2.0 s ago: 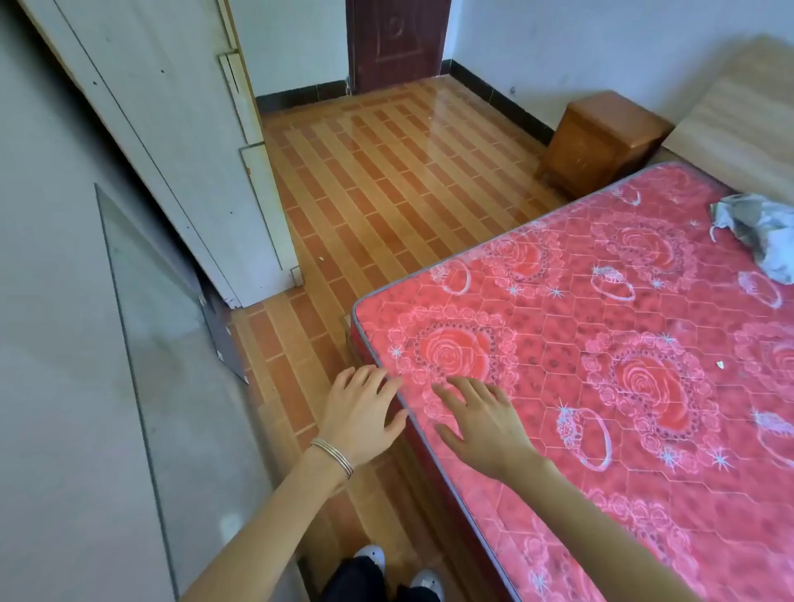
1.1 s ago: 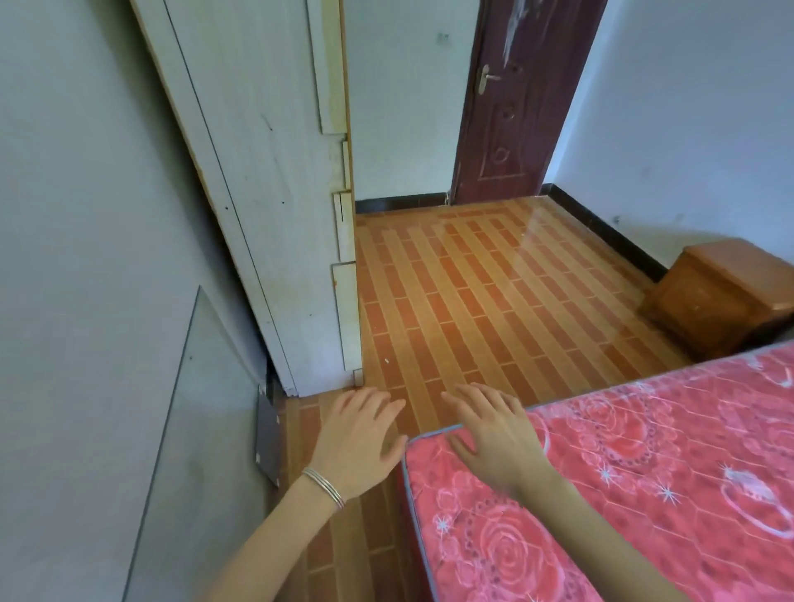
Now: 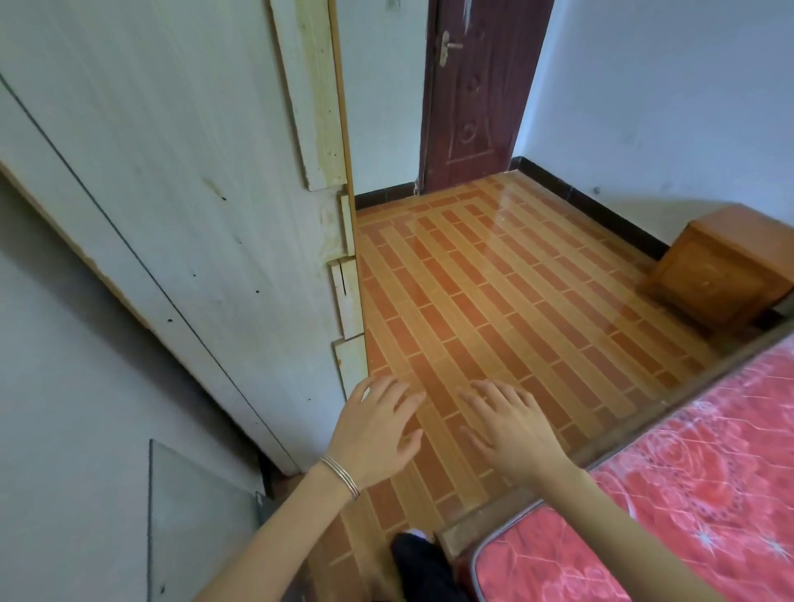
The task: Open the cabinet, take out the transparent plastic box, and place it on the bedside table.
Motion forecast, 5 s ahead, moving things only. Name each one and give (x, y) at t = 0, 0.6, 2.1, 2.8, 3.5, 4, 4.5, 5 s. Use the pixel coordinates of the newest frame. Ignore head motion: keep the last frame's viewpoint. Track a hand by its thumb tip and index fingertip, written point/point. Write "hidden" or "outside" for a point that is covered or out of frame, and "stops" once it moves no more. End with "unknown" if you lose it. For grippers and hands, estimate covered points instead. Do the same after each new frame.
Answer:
white glass-paneled cabinet door: hidden hidden hidden (288, 32) (288, 32) (288, 32) outside outside
left hand: (420, 429)/(420, 401) (481, 293)/(479, 283) (478, 134)/(468, 134) (385, 111)/(370, 113) (293, 83)/(273, 77) outside outside (270, 2)/outside
right hand: (463, 427)/(465, 400) (510, 308)/(511, 296) (505, 135)/(501, 124) (406, 101)/(392, 93) (289, 80)/(266, 78) outside outside outside

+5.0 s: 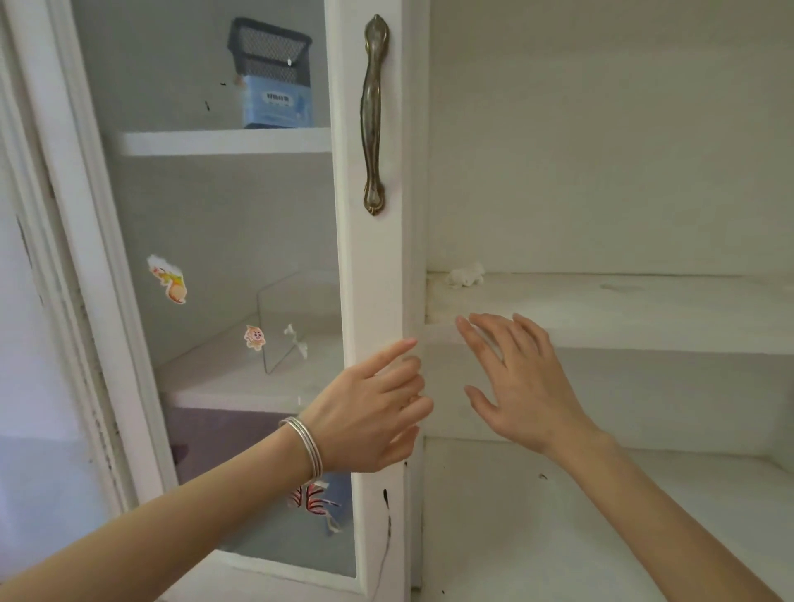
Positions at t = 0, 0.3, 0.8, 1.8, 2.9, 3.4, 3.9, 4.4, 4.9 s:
white glass-paneled cabinet door: (242, 254) (235, 270) (177, 323) outside stops
transparent plastic box (bookend-shaped): (295, 323) (295, 323) (295, 323) (295, 323) (295, 323) (295, 323) (295, 323) (295, 311) (278, 321)
left hand: (413, 417)/(404, 404) (420, 433)/(401, 410) (303, 558)/(292, 543) unknown
right hand: (470, 388)/(467, 320) (479, 395)/(475, 329) (439, 476)/(418, 399) outside (216, 575)/(224, 477) (336, 412)/(328, 373) (329, 353)/(330, 319) (321, 353)/(325, 322) (318, 368)/(322, 334)

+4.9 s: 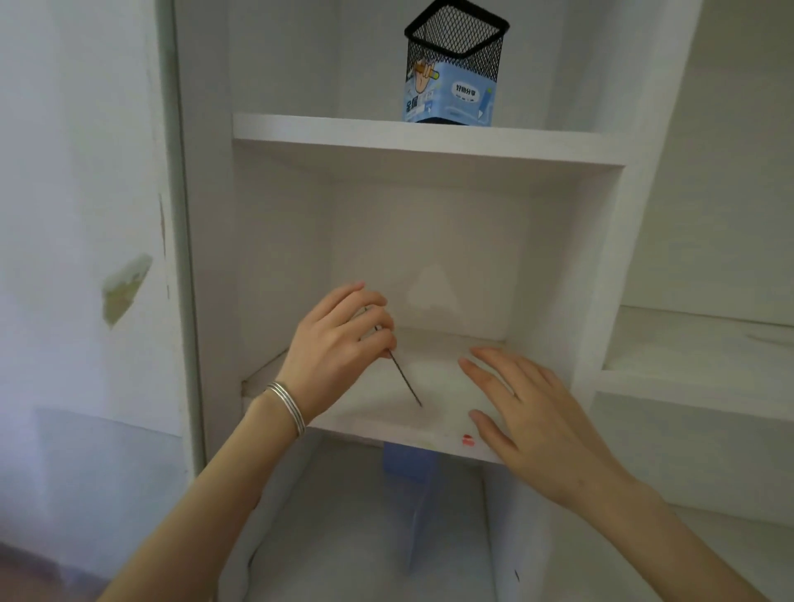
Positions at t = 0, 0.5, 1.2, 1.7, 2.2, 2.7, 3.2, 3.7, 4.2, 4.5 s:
transparent plastic box (bookend-shaped): (428, 345) (484, 458) hidden hidden hidden hidden hidden hidden hidden hidden
left hand: (390, 326)/(381, 340) (474, 399)/(442, 388) unknown
right hand: (475, 406)/(469, 363) (598, 473)/(573, 376) unknown

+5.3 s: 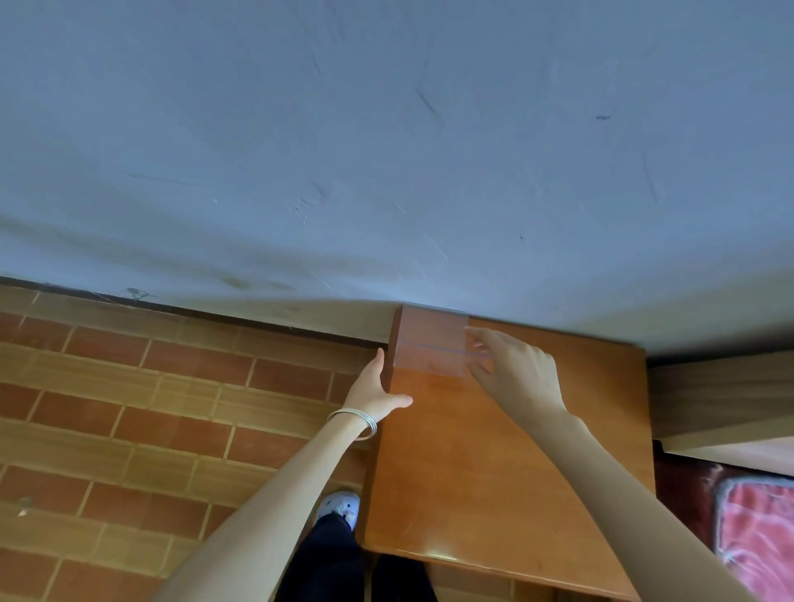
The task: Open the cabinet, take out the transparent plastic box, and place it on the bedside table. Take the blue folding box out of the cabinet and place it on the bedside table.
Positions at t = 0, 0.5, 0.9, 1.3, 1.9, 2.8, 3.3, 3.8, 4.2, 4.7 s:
left hand: (411, 396)/(381, 346) (489, 370)/(488, 303) unknown
right hand: (474, 356)/(465, 325) (611, 432)/(642, 328) unknown

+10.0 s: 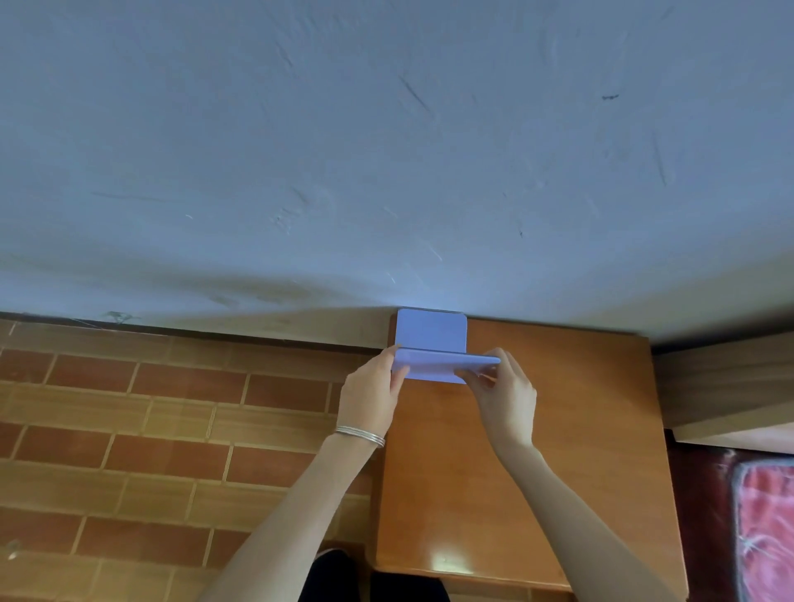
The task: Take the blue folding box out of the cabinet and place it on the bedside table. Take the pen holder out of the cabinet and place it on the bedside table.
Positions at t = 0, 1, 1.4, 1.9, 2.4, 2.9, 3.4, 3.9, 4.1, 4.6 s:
blue folding box (bookend-shaped): (434, 351) (419, 373) (419, 373) hidden hidden hidden hidden hidden hidden hidden
left hand: (407, 362)/(398, 342) (374, 363)/(368, 307) outside/(657, 567) unknown
right hand: (463, 370)/(484, 376) (488, 423)/(522, 353) outside unknown

